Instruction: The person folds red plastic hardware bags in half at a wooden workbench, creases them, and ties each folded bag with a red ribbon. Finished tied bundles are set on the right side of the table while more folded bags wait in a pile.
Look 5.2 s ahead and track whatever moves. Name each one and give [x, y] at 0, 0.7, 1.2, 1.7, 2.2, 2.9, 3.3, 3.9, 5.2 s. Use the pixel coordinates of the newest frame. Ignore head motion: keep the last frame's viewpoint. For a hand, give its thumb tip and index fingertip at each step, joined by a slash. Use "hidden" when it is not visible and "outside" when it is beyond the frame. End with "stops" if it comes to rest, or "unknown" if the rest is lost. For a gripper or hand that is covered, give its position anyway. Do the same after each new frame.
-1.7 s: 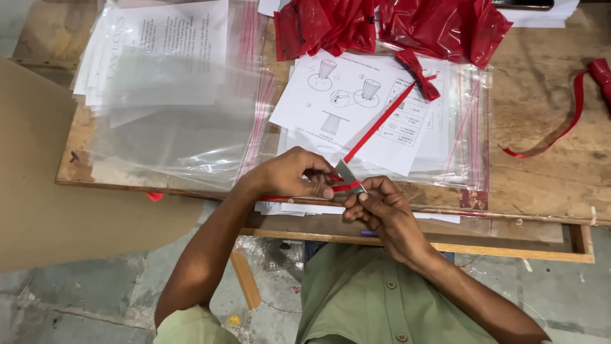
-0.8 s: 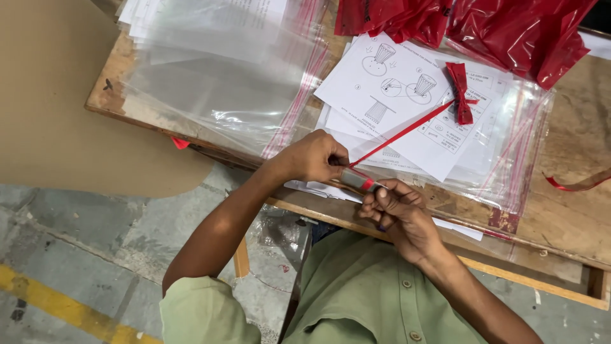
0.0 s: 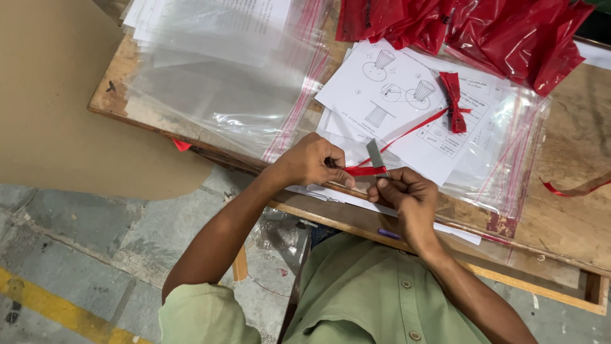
flat metal cutter blade: [376, 157] [379, 164] [358, 149] [386, 157] [400, 165] [384, 179] [376, 165] [370, 170] [359, 165]
long red ribbon: [380, 153] [382, 149] [381, 148] [380, 149] [370, 147] [358, 147] [361, 154] [373, 152] [387, 156]
left hand: [352, 188]/[333, 176] [352, 189]/[335, 181] [355, 197]/[350, 189] [357, 189]/[341, 182] [355, 191]/[343, 179] [355, 177]/[349, 173] [349, 181]/[350, 171] [353, 183]/[350, 179] [352, 190]/[353, 187]
right hand: [381, 181]/[377, 180] [399, 176]/[392, 173] [378, 161]/[370, 161] [411, 162]/[406, 158] [427, 172]/[421, 171] [406, 192]/[396, 189] [383, 187]/[379, 173] [390, 182]/[379, 179] [381, 174]/[370, 170]

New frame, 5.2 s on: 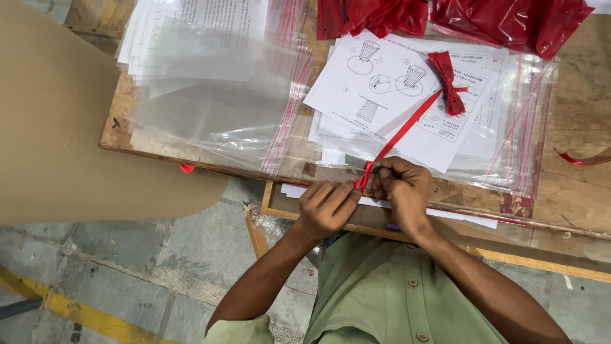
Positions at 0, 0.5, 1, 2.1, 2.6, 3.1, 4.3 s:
flat metal cutter blade: [360, 163] [366, 162] [371, 166] [424, 148] [424, 142] hidden [426, 147]
long red ribbon: [384, 152] [380, 152] [382, 151] [388, 152] [380, 136] [391, 131] [378, 137]
left hand: [355, 191]/[354, 188] [354, 187]/[344, 193] [346, 186]/[344, 190] [350, 200]/[345, 201] [355, 154]/[353, 143] [368, 146]/[367, 132] [358, 184]/[362, 174]
right hand: [384, 170]/[372, 167] [390, 170]/[378, 164] [395, 173]/[384, 167] [436, 162]/[428, 154] [450, 153]/[444, 140] [382, 149]/[377, 145] [371, 156]/[357, 148]

